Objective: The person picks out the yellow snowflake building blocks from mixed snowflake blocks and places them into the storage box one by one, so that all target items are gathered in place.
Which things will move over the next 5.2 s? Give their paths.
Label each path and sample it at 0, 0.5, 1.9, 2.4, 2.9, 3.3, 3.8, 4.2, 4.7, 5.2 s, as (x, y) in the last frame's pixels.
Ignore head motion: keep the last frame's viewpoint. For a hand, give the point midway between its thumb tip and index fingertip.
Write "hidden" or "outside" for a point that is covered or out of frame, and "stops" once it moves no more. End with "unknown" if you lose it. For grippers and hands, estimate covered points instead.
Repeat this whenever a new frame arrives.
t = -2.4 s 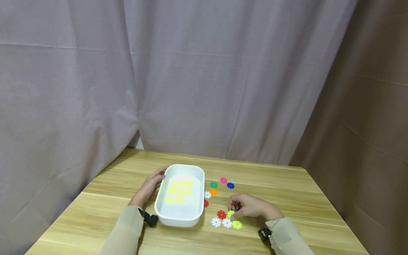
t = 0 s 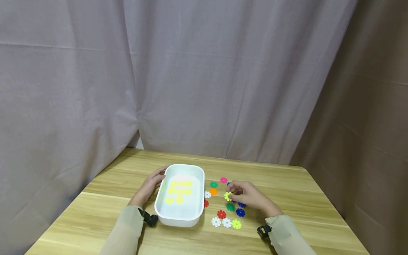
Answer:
yellow snowflake block: (228, 196) (222, 192) (198, 190) (191, 191) (192, 198) stops
right hand: (234, 194) (228, 190) (204, 188) (197, 188) (197, 194) (196, 196) (196, 194) (196, 193) (193, 193) (193, 189)

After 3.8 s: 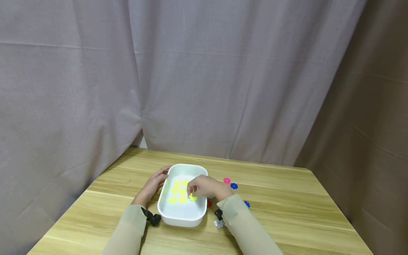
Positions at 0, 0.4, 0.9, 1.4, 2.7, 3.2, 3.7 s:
right hand: (199, 195) (199, 193) (195, 193) (195, 190) (198, 186) (202, 187) (208, 185)

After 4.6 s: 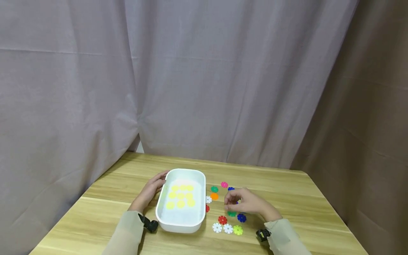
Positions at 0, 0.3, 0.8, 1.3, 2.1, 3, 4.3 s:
yellow snowflake block: (238, 229) (238, 229) (237, 229) (236, 229) (235, 226) (235, 221) (235, 221)
right hand: (232, 206) (239, 219) (240, 226) (241, 227) (242, 226) (242, 220) (241, 219)

